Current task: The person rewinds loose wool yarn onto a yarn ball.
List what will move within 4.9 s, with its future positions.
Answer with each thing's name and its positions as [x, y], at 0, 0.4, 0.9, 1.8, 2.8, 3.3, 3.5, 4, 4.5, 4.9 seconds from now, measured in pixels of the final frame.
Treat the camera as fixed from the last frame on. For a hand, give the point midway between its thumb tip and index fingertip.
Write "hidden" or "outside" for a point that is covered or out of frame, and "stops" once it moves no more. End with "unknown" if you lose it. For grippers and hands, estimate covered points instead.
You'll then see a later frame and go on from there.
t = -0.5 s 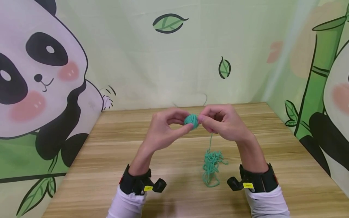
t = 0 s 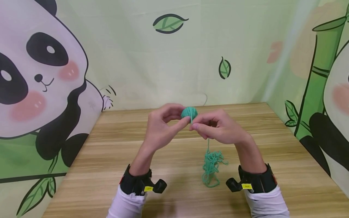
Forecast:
teal yarn ball: [189, 114] [189, 112] [193, 120] [197, 129] [190, 119] [188, 116] [187, 113] [185, 108] [190, 116] [194, 123]
left hand: [185, 115] [183, 112] [186, 119] [191, 128] [187, 120] [184, 116] [183, 113] [180, 109] [184, 114] [187, 122]
right hand: [191, 128] [188, 129] [192, 129] [196, 119] [197, 120] [195, 124] [195, 126] [190, 128] [191, 127] [193, 120]

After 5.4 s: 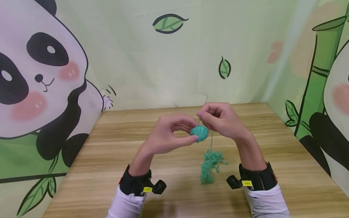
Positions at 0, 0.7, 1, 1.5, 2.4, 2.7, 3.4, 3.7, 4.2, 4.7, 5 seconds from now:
teal yarn ball: [199, 133] [193, 122] [190, 118] [187, 112] [188, 112] [193, 121] [196, 126] [196, 126] [195, 123] [195, 117] [194, 117]
left hand: [194, 132] [189, 122] [187, 118] [183, 113] [181, 112] [186, 118] [189, 124] [189, 124] [189, 121] [188, 117] [190, 118]
right hand: [196, 118] [197, 119] [196, 120] [194, 125] [189, 127] [193, 123] [196, 117] [197, 116] [197, 115] [195, 112] [194, 112]

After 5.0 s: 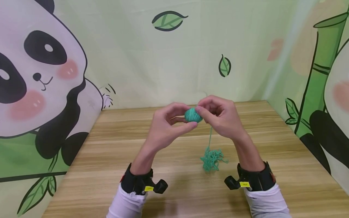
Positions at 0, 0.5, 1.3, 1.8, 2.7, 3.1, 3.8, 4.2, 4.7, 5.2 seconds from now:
teal yarn ball: [194, 116] [194, 120] [190, 111] [188, 109] [194, 121] [196, 125] [194, 122] [192, 117] [188, 110] [188, 111]
loose teal yarn: [212, 159] [212, 159] [212, 158] [212, 158] [212, 155] [213, 154] [213, 152] [213, 155] stops
left hand: [189, 117] [191, 120] [187, 112] [183, 108] [188, 120] [190, 124] [190, 122] [188, 117] [183, 111] [182, 111]
right hand: [194, 111] [196, 111] [191, 118] [187, 124] [192, 118] [195, 116] [200, 112] [195, 117] [188, 126] [188, 126]

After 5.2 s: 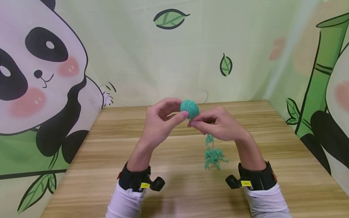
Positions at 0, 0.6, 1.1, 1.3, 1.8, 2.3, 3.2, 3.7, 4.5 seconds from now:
teal yarn ball: [189, 110] [195, 120] [198, 128] [198, 127] [195, 121] [193, 118] [189, 108] [189, 109] [195, 119]
left hand: [183, 110] [188, 119] [191, 126] [191, 126] [190, 121] [189, 118] [183, 110] [182, 109] [188, 117]
right hand: [190, 125] [193, 120] [195, 118] [196, 117] [198, 117] [201, 116] [194, 128] [190, 130] [194, 120]

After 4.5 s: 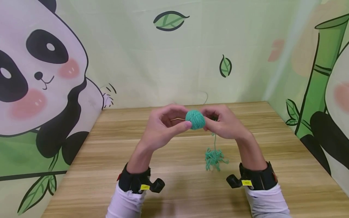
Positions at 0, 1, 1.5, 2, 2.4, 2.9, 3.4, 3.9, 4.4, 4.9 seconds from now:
teal yarn ball: [195, 120] [199, 126] [197, 124] [194, 121] [193, 119] [191, 113] [190, 109] [193, 113] [200, 126] [199, 127]
left hand: [188, 118] [191, 126] [191, 124] [189, 122] [188, 119] [186, 114] [183, 110] [186, 113] [191, 125] [192, 127]
right hand: [194, 121] [198, 115] [199, 113] [200, 113] [201, 114] [196, 119] [191, 125] [192, 124] [194, 120] [196, 117]

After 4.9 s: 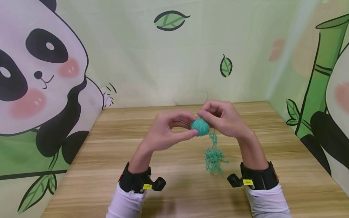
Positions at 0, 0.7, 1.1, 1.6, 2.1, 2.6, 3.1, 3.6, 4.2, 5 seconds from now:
teal yarn ball: [200, 127] [198, 127] [195, 122] [191, 117] [188, 108] [190, 108] [191, 111] [200, 129] [200, 129] [195, 124]
left hand: [193, 127] [193, 126] [191, 122] [188, 117] [183, 109] [182, 108] [184, 111] [190, 127] [193, 129] [191, 124]
right hand: [197, 117] [198, 117] [199, 117] [199, 118] [194, 122] [191, 128] [191, 126] [194, 120] [198, 116] [199, 115]

